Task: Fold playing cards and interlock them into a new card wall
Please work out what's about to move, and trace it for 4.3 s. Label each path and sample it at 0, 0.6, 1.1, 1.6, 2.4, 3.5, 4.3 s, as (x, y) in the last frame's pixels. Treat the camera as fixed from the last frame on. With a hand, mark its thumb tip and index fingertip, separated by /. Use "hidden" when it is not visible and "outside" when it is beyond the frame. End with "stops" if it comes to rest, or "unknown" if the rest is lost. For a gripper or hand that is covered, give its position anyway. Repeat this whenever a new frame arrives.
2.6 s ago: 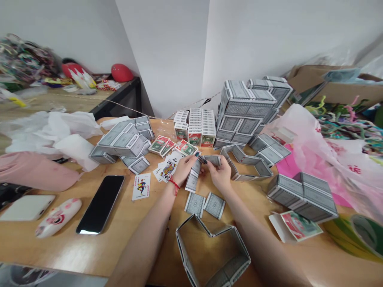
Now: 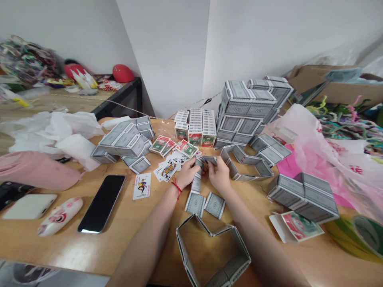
grey interlocked card wall strip: (200, 166) (201, 166) (199, 166) (201, 164) (201, 164) (200, 164) (195, 176)
face playing card: (169, 169) (169, 169) (169, 169) (169, 169) (169, 169) hidden (183, 154)
left hand: (200, 169)/(207, 158) (201, 170)/(209, 164) (202, 165)/(206, 155) (201, 166)/(204, 154) (202, 166)/(205, 156) (178, 158)/(171, 158) (181, 154)/(184, 159)
right hand: (210, 163)/(209, 162) (209, 165)/(208, 165) (208, 162)/(207, 162) (212, 162)/(211, 157) (211, 163)/(212, 158) (209, 163)/(211, 160) (199, 173)/(196, 176)

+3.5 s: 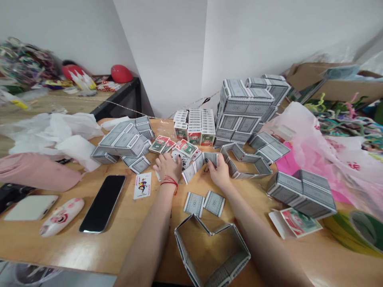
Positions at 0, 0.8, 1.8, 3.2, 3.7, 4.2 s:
grey interlocked card wall strip: (199, 163) (194, 175) (200, 169) (190, 163) (189, 162) (185, 162)
face playing card: hidden (183, 153) (206, 153) (217, 151) (213, 153) (205, 156)
left hand: (178, 158)/(171, 158) (180, 154)/(184, 158) (199, 159)/(203, 156) (191, 153)/(193, 160) (190, 154)/(192, 161) (183, 150)/(185, 148)
right hand: (209, 162)/(210, 159) (198, 172)/(195, 175) (205, 160)/(203, 157) (222, 156)/(223, 156) (220, 157)/(221, 158) (215, 160)/(211, 158)

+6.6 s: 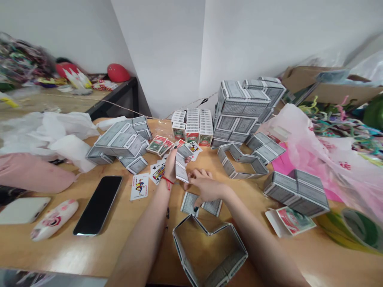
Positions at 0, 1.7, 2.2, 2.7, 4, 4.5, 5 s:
folded grey card unit: (191, 203) (198, 174) (206, 160) (208, 159) (204, 165) (207, 163) (207, 164)
face playing card: hidden hidden (194, 151) hidden (197, 156) (199, 159) (198, 161)
right hand: (194, 207)/(187, 189) (200, 165)/(199, 167) (215, 155)/(214, 158) (217, 155)/(216, 158) (202, 164)/(201, 160) stops

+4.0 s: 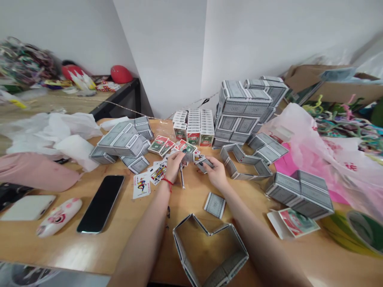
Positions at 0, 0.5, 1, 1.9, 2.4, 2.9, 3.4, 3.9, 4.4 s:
grey interlocked card wall strip: (183, 164) (185, 165) (184, 166) (185, 167) (185, 167) (185, 166) (186, 167) (191, 169) (194, 170)
left hand: (185, 154)/(185, 162) (186, 154)/(187, 159) (186, 155)/(186, 161) (187, 156)/(187, 162) (186, 155)/(185, 164) (186, 155)/(190, 158) (186, 155)/(190, 160) (190, 157)/(195, 159) (193, 158)/(197, 163)
right hand: (203, 164)/(201, 160) (203, 164)/(201, 160) (204, 166)/(201, 162) (205, 167)/(200, 167) (206, 162)/(211, 160) (211, 157)/(208, 159) (208, 158)/(205, 161) stops

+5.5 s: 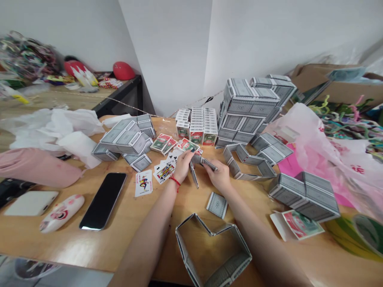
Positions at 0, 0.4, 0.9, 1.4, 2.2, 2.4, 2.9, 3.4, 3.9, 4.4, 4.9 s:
grey interlocked card wall strip: (195, 165) (195, 164) (197, 165) (198, 166) (201, 166) (202, 167) (203, 163) (199, 163) stops
folded grey card unit: (209, 164) (209, 165) (211, 164) (213, 163) (215, 162) stops
face playing card: (164, 171) (164, 171) (164, 171) (164, 171) (164, 171) (164, 171) (164, 171) (164, 171) (169, 170) (174, 169) (179, 168)
black-suit number playing card: (174, 159) (174, 159) (174, 159) (174, 159) (174, 159) (174, 159) (177, 159) (180, 158) (184, 157) (180, 161) (181, 154)
left hand: (193, 152)/(199, 156) (193, 151)/(200, 153) (194, 153)/(200, 156) (196, 154)/(200, 159) (198, 154)/(202, 155) (194, 155)/(199, 154) (190, 161)/(180, 151) (189, 162)/(191, 157) (187, 164)/(180, 154) (180, 177)/(179, 156) (182, 166)/(175, 152)
right hand: (205, 165)/(201, 163) (206, 165)/(201, 161) (207, 164)/(204, 163) (205, 164)/(208, 165) stops

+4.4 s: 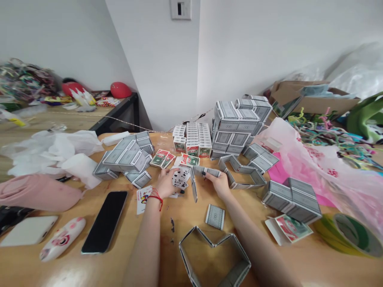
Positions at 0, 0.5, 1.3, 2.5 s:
face playing card: (175, 184) (179, 183) (176, 169) (200, 167)
left hand: (180, 191)/(178, 170) (182, 179)/(175, 167) (179, 171)/(177, 173) (190, 172)/(194, 176)

